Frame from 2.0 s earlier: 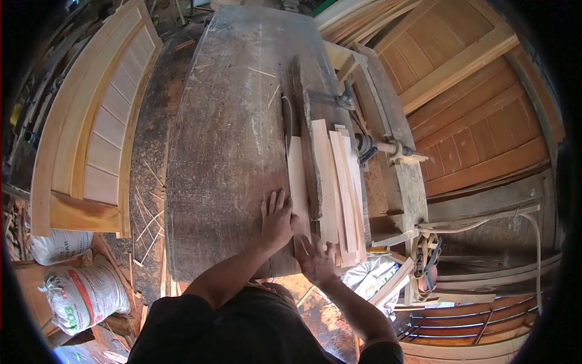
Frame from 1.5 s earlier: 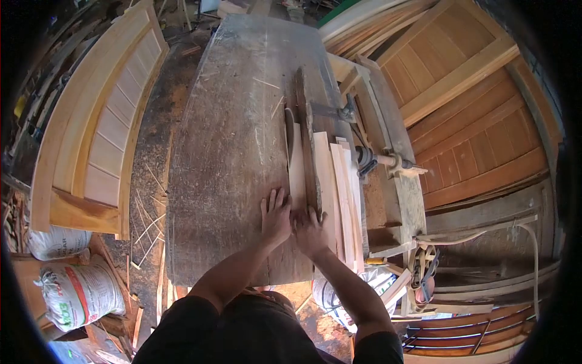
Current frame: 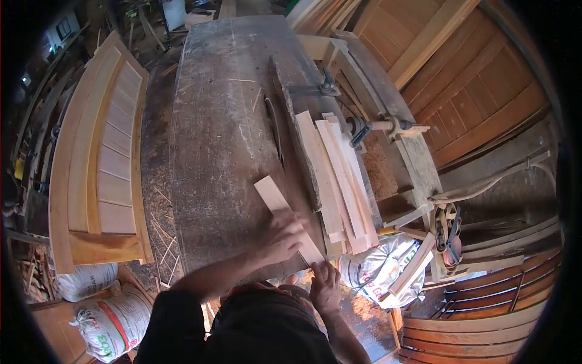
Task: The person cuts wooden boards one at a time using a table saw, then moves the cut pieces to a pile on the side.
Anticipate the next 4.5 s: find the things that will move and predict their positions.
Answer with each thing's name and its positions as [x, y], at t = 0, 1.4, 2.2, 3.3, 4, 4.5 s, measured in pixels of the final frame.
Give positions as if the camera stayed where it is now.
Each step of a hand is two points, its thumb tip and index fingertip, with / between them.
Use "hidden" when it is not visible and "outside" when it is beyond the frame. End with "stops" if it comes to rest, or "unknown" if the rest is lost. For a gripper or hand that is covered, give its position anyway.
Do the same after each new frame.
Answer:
pale wooden board: [289, 221] [299, 187] [291, 157] [331, 203] [344, 176] [344, 176]
left hand: [301, 244]/[306, 227] [303, 227]/[292, 209] [293, 203]/[287, 188] [311, 262]/[312, 243] [189, 245]/[178, 231] [278, 220]/[272, 217]
right hand: [314, 280]/[315, 263] [310, 258]/[307, 239] [306, 220]/[298, 203] [360, 274]/[358, 268] [396, 287]/[403, 292] [402, 290]/[399, 292]

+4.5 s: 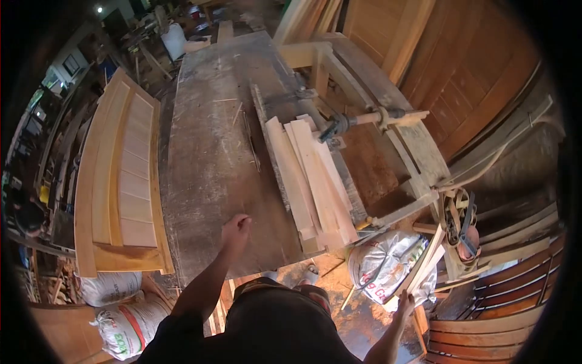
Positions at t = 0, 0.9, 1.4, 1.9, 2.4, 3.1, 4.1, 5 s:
pale wooden board: [425, 262] [276, 211] [274, 200] [270, 184] [265, 169] [280, 215] [275, 225] [279, 199]
left hand: [250, 219]/[246, 217] [274, 226]/[265, 208] [271, 214]/[263, 198] [272, 222]/[264, 205] [266, 207]/[258, 191] [275, 277]/[278, 262] [263, 238]/[267, 219] [271, 212]/[263, 198]
right hand: [405, 291]/[402, 294] [286, 276]/[287, 260] [279, 259]/[279, 247] [276, 247]/[269, 233] [276, 228]/[269, 214] [282, 282]/[285, 260] [290, 281]/[291, 263] [290, 269]/[284, 245]

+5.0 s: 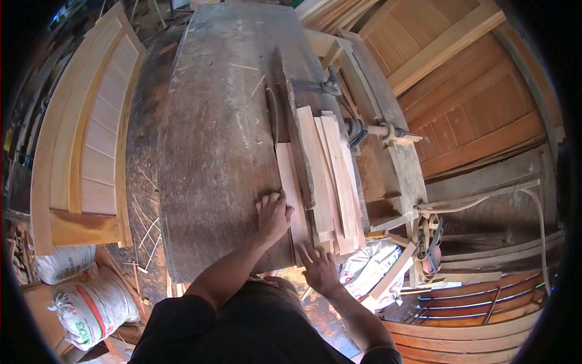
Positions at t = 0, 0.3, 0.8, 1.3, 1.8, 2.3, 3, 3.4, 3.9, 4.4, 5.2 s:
pale wooden board: [293, 194] [292, 186] [288, 170] [286, 153] [290, 184] [302, 235] [343, 178] stops
pale wooden board: [392, 272] [392, 272] [392, 272] [392, 272] [392, 272] [392, 272] [392, 272] [414, 272] [392, 273] [363, 256] [294, 211]
left hand: [290, 209]/[282, 192] [290, 202]/[281, 185] [292, 220]/[286, 204] [287, 195]/[282, 180] [291, 234]/[289, 219] [294, 256]/[292, 250] [296, 189]/[290, 179] [177, 210]/[154, 203] [284, 249]/[284, 233] [319, 258]/[318, 243] [292, 229]/[283, 206]
right hand: [303, 270]/[300, 246] [303, 254]/[299, 236] [301, 238]/[297, 221] [294, 218]/[291, 196] [290, 260]/[296, 233] [294, 297]/[320, 276] [346, 227]/[355, 221] [392, 290]/[395, 289] [373, 285]/[378, 287] [345, 313]/[346, 307] [300, 284]/[304, 267]

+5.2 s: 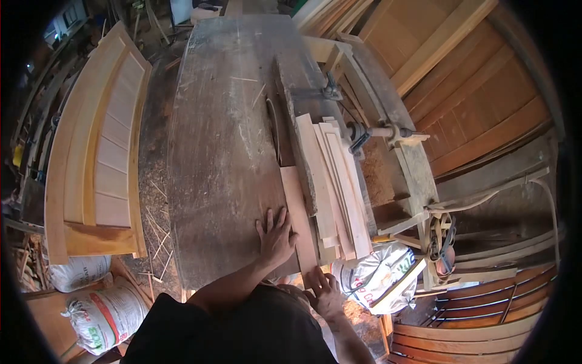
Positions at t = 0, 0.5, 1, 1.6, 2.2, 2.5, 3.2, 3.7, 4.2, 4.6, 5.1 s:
pale wooden board: [299, 218] [295, 196] [289, 165] [298, 215] [330, 219] [287, 234] [296, 209] [295, 197] [289, 172] [286, 158] [302, 234]
left hand: [297, 236]/[286, 213] [292, 211]/[283, 190] [291, 219]/[284, 200] [298, 268]/[294, 256] [300, 253]/[303, 226] [291, 266]/[309, 253] [300, 237]/[288, 213] [295, 221]/[284, 199] [293, 227]/[288, 209] [291, 209]/[285, 195] [296, 278]/[294, 262]
right hand: [305, 290]/[309, 273] [306, 268]/[302, 252] [298, 233]/[294, 218] [297, 292]/[310, 275] [307, 293]/[322, 279] [310, 294]/[311, 279] [303, 272]/[303, 258] [303, 269]/[301, 250] [296, 244]/[296, 221] [293, 223]/[292, 200] [301, 292]/[320, 269]

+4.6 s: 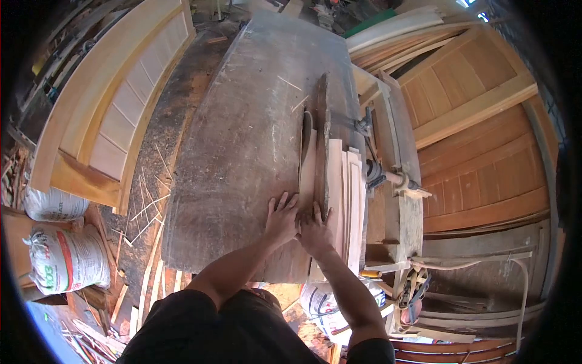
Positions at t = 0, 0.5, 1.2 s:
pale wooden board: [308, 173] [301, 249] [374, 246]
thin wood offcut strip: hidden [291, 239] [312, 290]
left hand: [298, 222]/[297, 207] [284, 288]/[287, 272] [308, 291]/[314, 276]
right hand: [295, 235]/[301, 214] [283, 302]/[307, 286] [367, 290]/[387, 283]

